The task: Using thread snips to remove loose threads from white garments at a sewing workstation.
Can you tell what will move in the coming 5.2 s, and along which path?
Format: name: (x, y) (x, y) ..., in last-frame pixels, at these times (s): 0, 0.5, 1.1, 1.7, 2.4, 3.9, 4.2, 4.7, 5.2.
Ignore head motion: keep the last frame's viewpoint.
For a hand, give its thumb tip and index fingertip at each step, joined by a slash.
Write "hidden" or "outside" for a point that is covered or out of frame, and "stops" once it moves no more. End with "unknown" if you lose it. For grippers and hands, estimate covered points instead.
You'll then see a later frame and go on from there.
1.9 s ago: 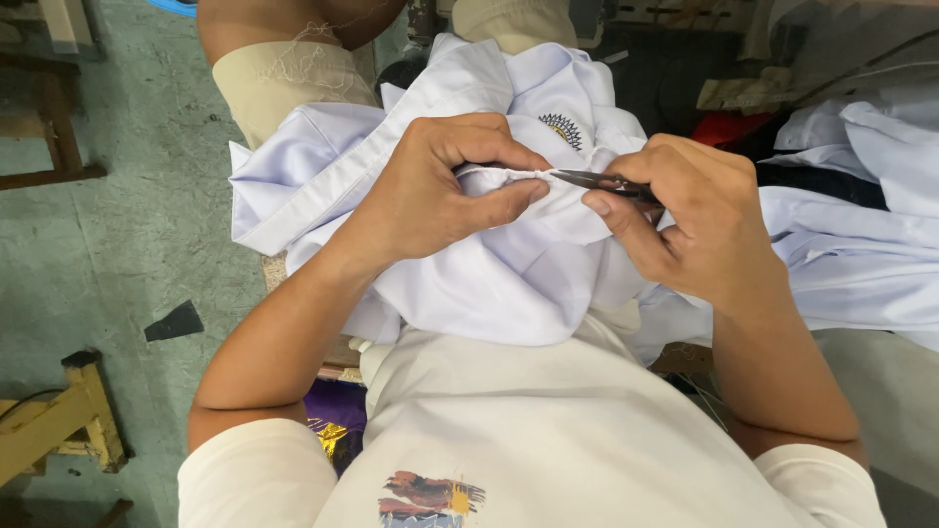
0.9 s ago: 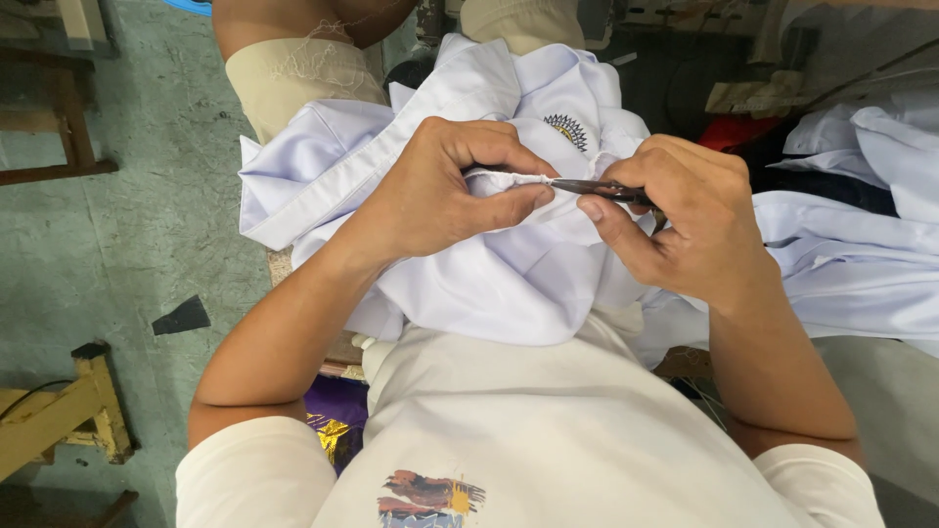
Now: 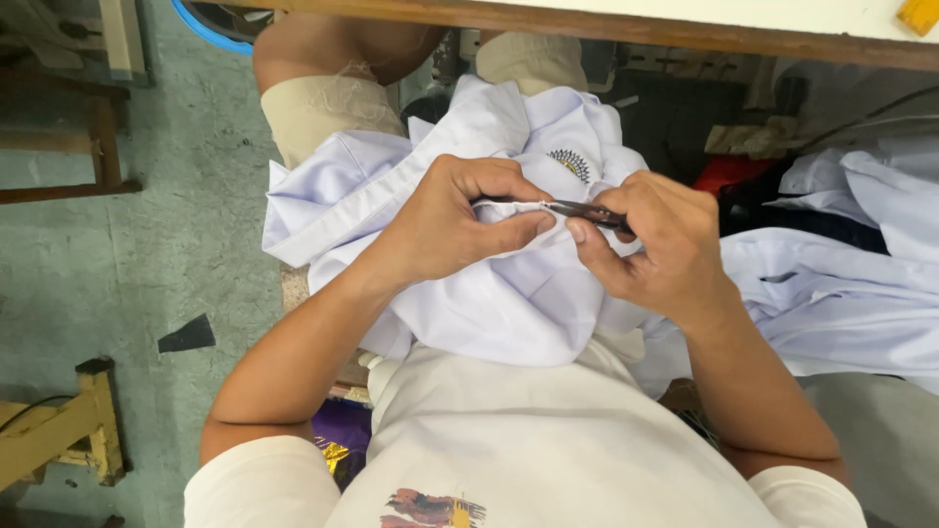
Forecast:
dark metal thread snips: (591, 216) (585, 217) (614, 179) (602, 191) (595, 197) (585, 207) (592, 208) stops
left hand: (546, 224)/(555, 208) (549, 224)/(557, 206) (535, 187)/(533, 183) (546, 188)/(558, 181) (543, 192)/(554, 188) (550, 202)/(551, 198) (554, 202)/(558, 201) (550, 210)/(558, 189) (552, 216)/(563, 197)
right hand: (570, 219)/(591, 218) (565, 225)/(593, 220) (574, 192)/(589, 186) (590, 193)/(611, 181) (585, 196)/(603, 188) (579, 207)/(596, 200) (585, 210)/(600, 203) (584, 207)/(596, 194) (576, 209)/(591, 192)

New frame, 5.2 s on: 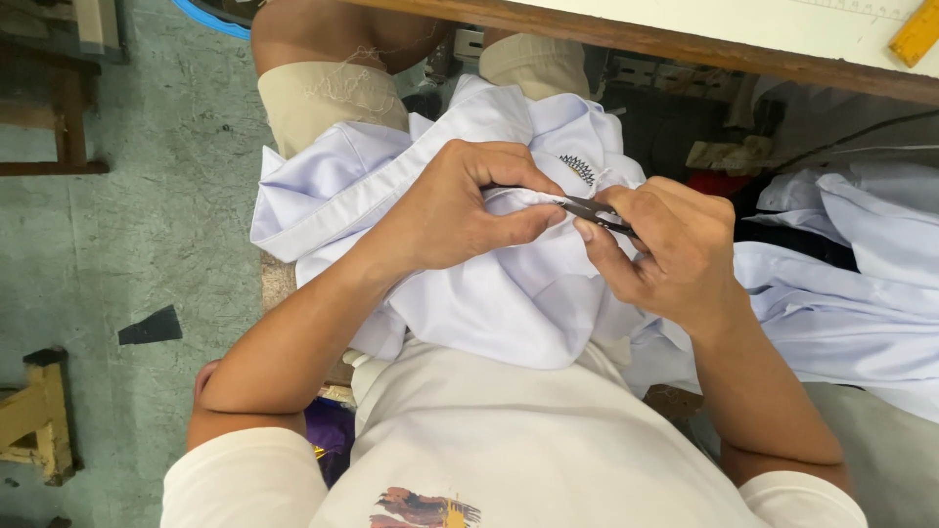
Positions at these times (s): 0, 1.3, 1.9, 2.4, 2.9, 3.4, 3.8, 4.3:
white shirt with embroidered emblem: (467, 246) (463, 246) (464, 243) (470, 260) (470, 257) (460, 241) (473, 231) (480, 226)
dark metal thread snips: (599, 214) (586, 222) (603, 192) (681, 246) (646, 213) (667, 130) (610, 177) (618, 174)
left hand: (556, 221)/(568, 202) (555, 229)/(567, 214) (531, 208)/(545, 188) (547, 231)/(567, 215) (576, 230)/(587, 198) (551, 159)/(552, 153) (556, 175)/(563, 167) (563, 176)/(573, 173)
right hand: (579, 215)/(595, 199) (579, 227)/(594, 211) (563, 198)/(572, 193) (644, 272)/(639, 261) (606, 216)/(606, 213) (683, 129)/(642, 103) (604, 178)/(610, 170) (623, 175)/(628, 173)

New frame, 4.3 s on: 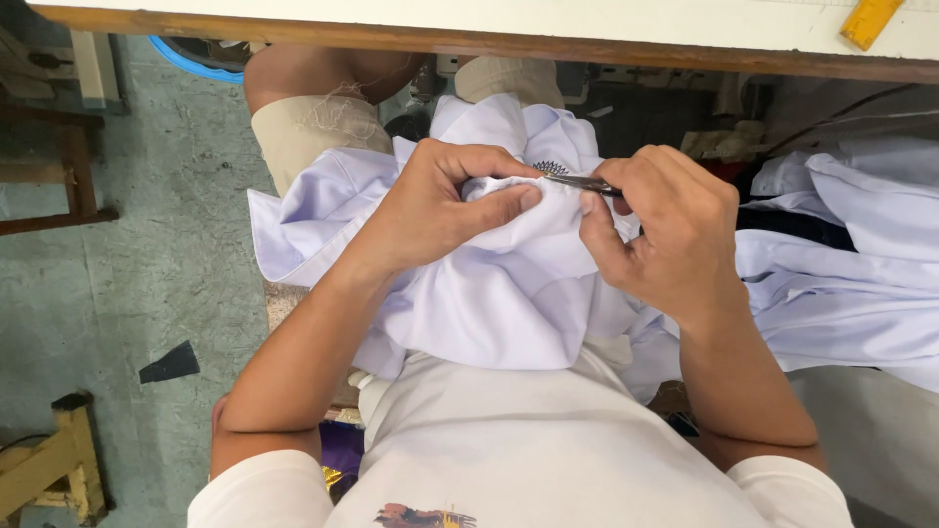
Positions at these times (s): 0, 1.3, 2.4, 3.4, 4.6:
dark metal thread snips: (590, 185) (582, 198) (580, 201) (595, 200) (592, 211)
left hand: (537, 192)/(546, 187) (532, 197)/(552, 193) (534, 201)/(550, 193) (551, 212)/(562, 194) (548, 213)/(559, 195)
right hand: (594, 185)/(599, 183) (589, 196)/(598, 192) (585, 200)/(595, 197) (589, 201)/(593, 211) (583, 208)/(592, 179)

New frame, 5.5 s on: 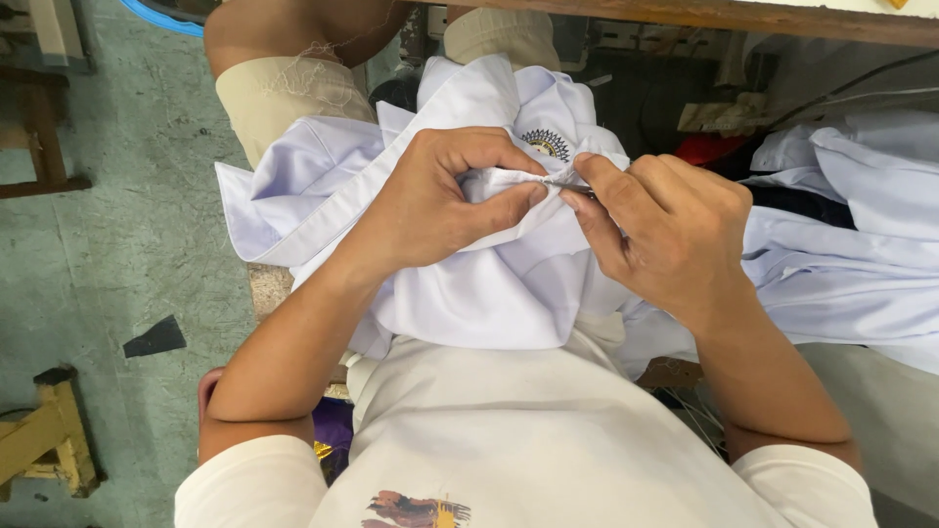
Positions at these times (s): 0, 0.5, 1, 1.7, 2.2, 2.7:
right hand: (571, 186)/(585, 163) (566, 192)/(580, 167) (570, 200)/(584, 172) (575, 196)/(587, 187) (606, 190)/(604, 181) (599, 188)/(601, 183)

